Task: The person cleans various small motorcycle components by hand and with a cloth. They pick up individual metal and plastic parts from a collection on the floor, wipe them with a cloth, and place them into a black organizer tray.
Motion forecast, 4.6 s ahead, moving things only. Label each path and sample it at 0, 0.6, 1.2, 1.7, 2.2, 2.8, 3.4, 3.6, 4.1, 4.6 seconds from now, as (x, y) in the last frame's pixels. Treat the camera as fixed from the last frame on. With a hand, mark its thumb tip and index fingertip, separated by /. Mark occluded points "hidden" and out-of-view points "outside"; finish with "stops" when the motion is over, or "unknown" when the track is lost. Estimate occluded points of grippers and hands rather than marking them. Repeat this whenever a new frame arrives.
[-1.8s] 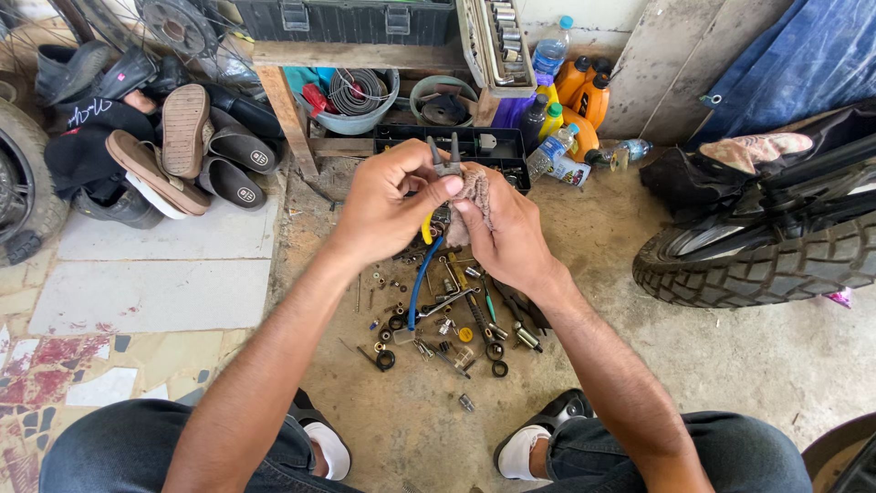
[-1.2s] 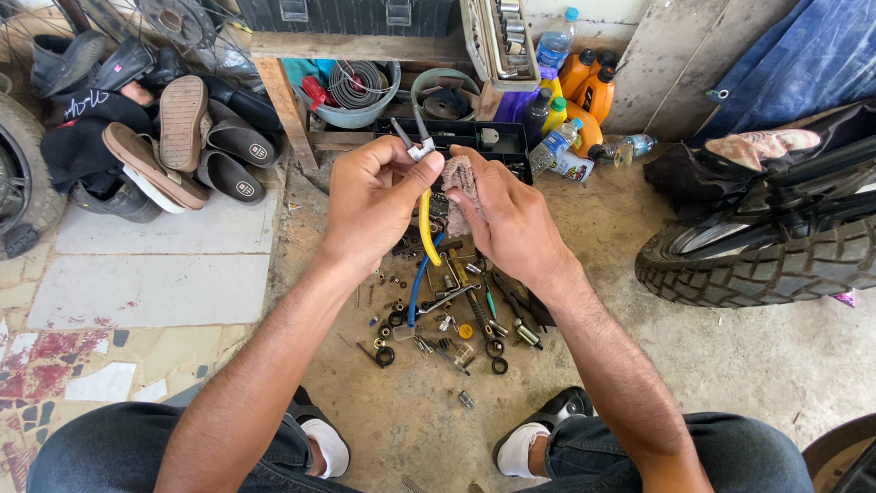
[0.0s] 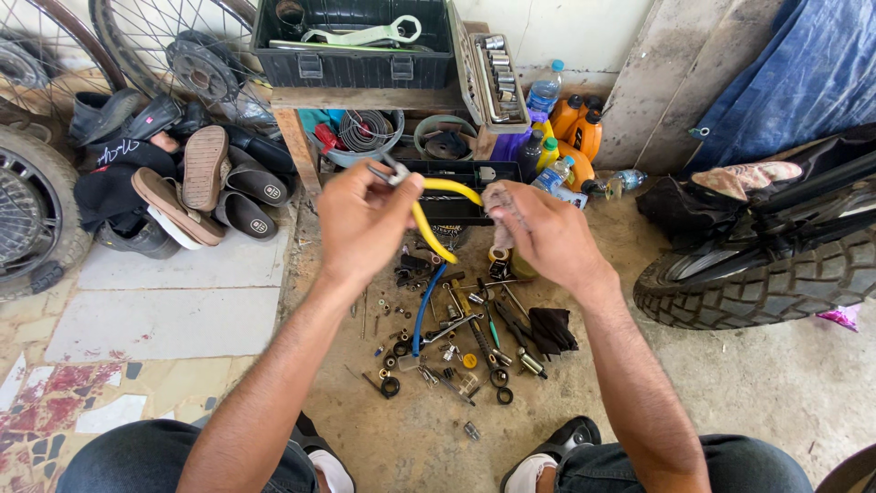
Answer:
yellow-handled pliers: (424, 196) (460, 198) (452, 196) (369, 179) (430, 219) (441, 199) (426, 205) (432, 210) (448, 220) (455, 235)
small brown cloth: (500, 212) (448, 234) (473, 234) (533, 219) (534, 200) (517, 222) (528, 210) (525, 213) (510, 221) (494, 204)
left hand: (412, 183)/(408, 187) (442, 207)/(440, 212) (436, 199)/(434, 199) (338, 140)/(359, 154) (401, 173)/(433, 182) (433, 190)/(468, 186) (394, 180)/(442, 219) (400, 182)/(447, 225) (422, 189)/(465, 232) (431, 195)/(465, 240)
right hand: (496, 212)/(498, 186) (449, 250)/(453, 209) (457, 248)/(483, 215) (517, 220)/(518, 207) (545, 188)/(527, 163) (490, 224)/(487, 208) (538, 204)/(513, 182) (521, 212)/(512, 185) (512, 212)/(511, 199) (495, 209)/(506, 193)

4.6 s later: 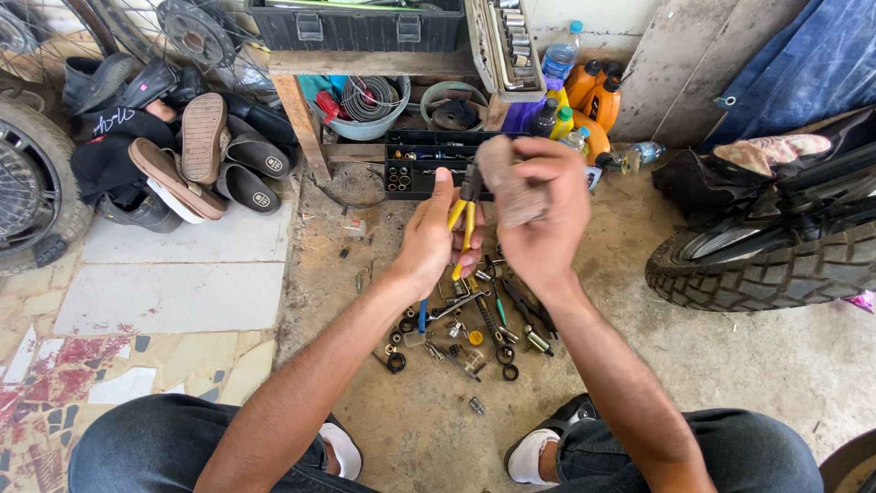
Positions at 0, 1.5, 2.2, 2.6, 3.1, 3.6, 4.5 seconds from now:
yellow-handled pliers: (465, 215) hidden (461, 188) (456, 206) (440, 234) (446, 249) (445, 241)
small brown cloth: (509, 182) (457, 202) (477, 218) (493, 198) (512, 237) (521, 284) hidden
left hand: (439, 172)/(476, 220) (434, 184)/(452, 172) (438, 172)/(480, 214) (438, 173)/(471, 215) (457, 229)/(449, 242) (464, 245)/(454, 257) (441, 220)/(453, 240)
right hand: (509, 187)/(523, 171) (461, 223)/(453, 174) (487, 226)/(467, 187) (496, 203)/(487, 183) (521, 231)/(516, 229) (529, 276)/(531, 273) (470, 250)/(470, 240)

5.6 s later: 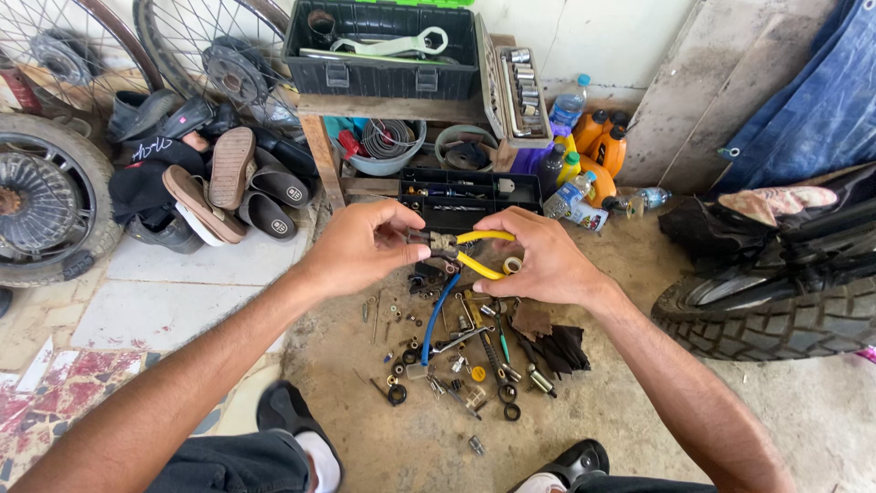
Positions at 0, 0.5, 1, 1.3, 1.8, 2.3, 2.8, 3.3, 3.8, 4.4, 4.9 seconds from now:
yellow-handled pliers: (463, 251) (464, 199) (447, 123) (436, 101) (413, 62) (407, 74) (411, 103) (406, 85) (398, 62) stops
left hand: (423, 253)/(417, 229) (420, 206)/(409, 196) (413, 135)/(405, 131) (401, 115)/(393, 111) (382, 82)/(373, 77) (384, 96)/(378, 88) (387, 129)/(383, 117) (388, 111)/(382, 92) (402, 107)/(395, 87) (422, 125)/(417, 107) (435, 141)/(429, 127)
right hand: (479, 287)/(476, 231) (483, 229)/(481, 189) (466, 159)/(467, 121) (454, 139)/(457, 98) (428, 95)/(431, 63) (424, 103)/(422, 65) (428, 130)/(426, 93) (438, 110)/(440, 75) (450, 107)/(452, 67) (473, 112)/(476, 76) (501, 130)/(507, 97)

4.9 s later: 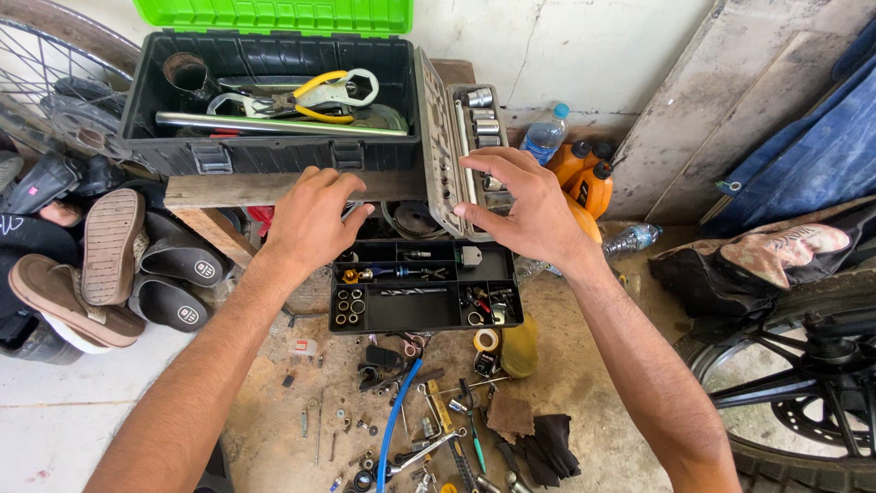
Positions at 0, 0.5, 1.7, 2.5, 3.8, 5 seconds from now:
black rubber ring seal: (363, 479) (363, 479) (363, 479) (363, 479) hidden (378, 383)
teal and black toothbrush: (478, 446) (478, 446) (478, 446) (478, 446) (478, 446) (478, 424)
left hand: (367, 210)/(356, 190) (387, 248)/(378, 232) (389, 412)/(377, 383) (322, 405)/(315, 387) (379, 437)/(384, 406) (383, 379)/(372, 373)
right hand: (458, 211)/(464, 163) (489, 256)/(497, 211) (503, 413)/(514, 371) (438, 394)/(446, 371) (434, 393)/(443, 375) (472, 406)/(483, 394)

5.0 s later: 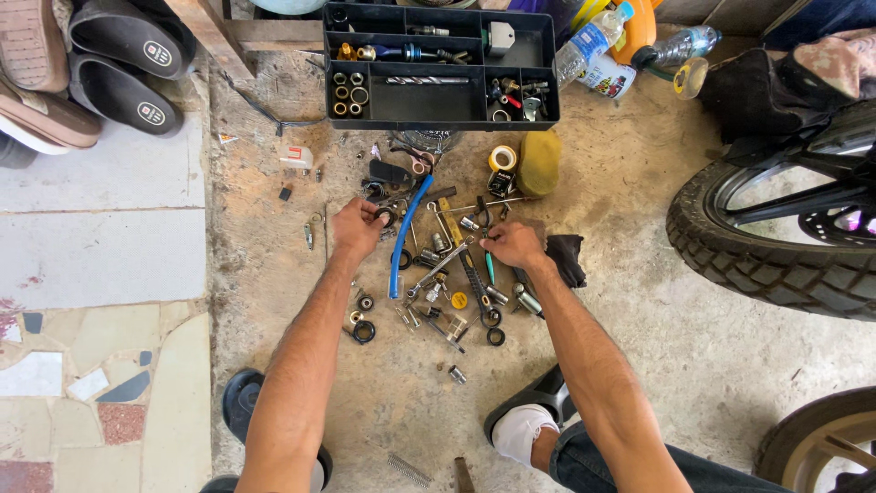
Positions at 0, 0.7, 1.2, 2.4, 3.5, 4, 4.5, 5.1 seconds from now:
black rubber ring seal: (385, 215) (400, 189) (420, 170) (448, 247) (464, 240) (447, 245) (436, 253) (544, 294)
teal and black toothbrush: (489, 260) (486, 233) (506, 172) (611, 333) (629, 353) (632, 423) (556, 298) (755, 364)
left hand: (386, 218)/(373, 212) (398, 199)/(396, 187) (416, 182)/(412, 168) (431, 266)/(427, 235) (448, 255)/(449, 230) (430, 268)/(427, 240) (406, 280)/(402, 236) (525, 342)/(520, 294)
right hand: (481, 245)/(493, 235) (486, 248)/(496, 243) (519, 180)/(501, 177) (580, 272)/(566, 260) (593, 281)/(601, 260) (583, 308)/(594, 285) (533, 274)/(527, 261) (587, 300)/(563, 257)

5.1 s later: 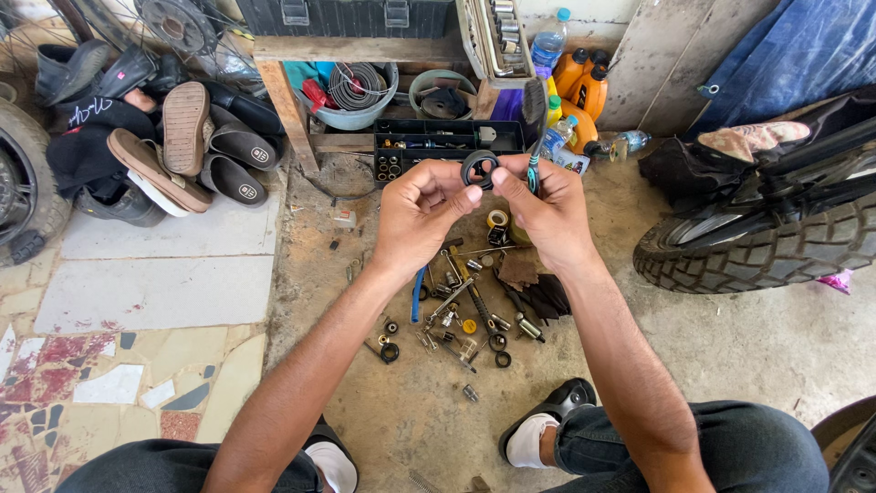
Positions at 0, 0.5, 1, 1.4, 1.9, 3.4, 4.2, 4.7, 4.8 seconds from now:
black rubber ring seal: (480, 170) (464, 191) (433, 156) (427, 148) (429, 146) (467, 170) (458, 174) (443, 167) (442, 169)
teal and black toothbrush: (532, 153) (501, 163) (487, 174) (495, 168) (488, 187) (534, 160) (514, 158) (492, 178) (484, 190)
left hand: (475, 192)/(473, 175) (460, 197)/(466, 177) (427, 160)/(427, 149) (424, 156)/(423, 143) (423, 157)/(424, 145) (447, 197)/(468, 179) (471, 204)/(461, 148) (459, 195)/(438, 135) (457, 198)/(440, 139)
right hand: (501, 178)/(492, 169) (479, 191)/(477, 178) (485, 181)/(484, 175) (493, 173)/(499, 169) (484, 195)/(489, 191) (498, 173)/(479, 179) (508, 181)/(485, 174) (490, 187)/(485, 175) (488, 193)/(487, 180)

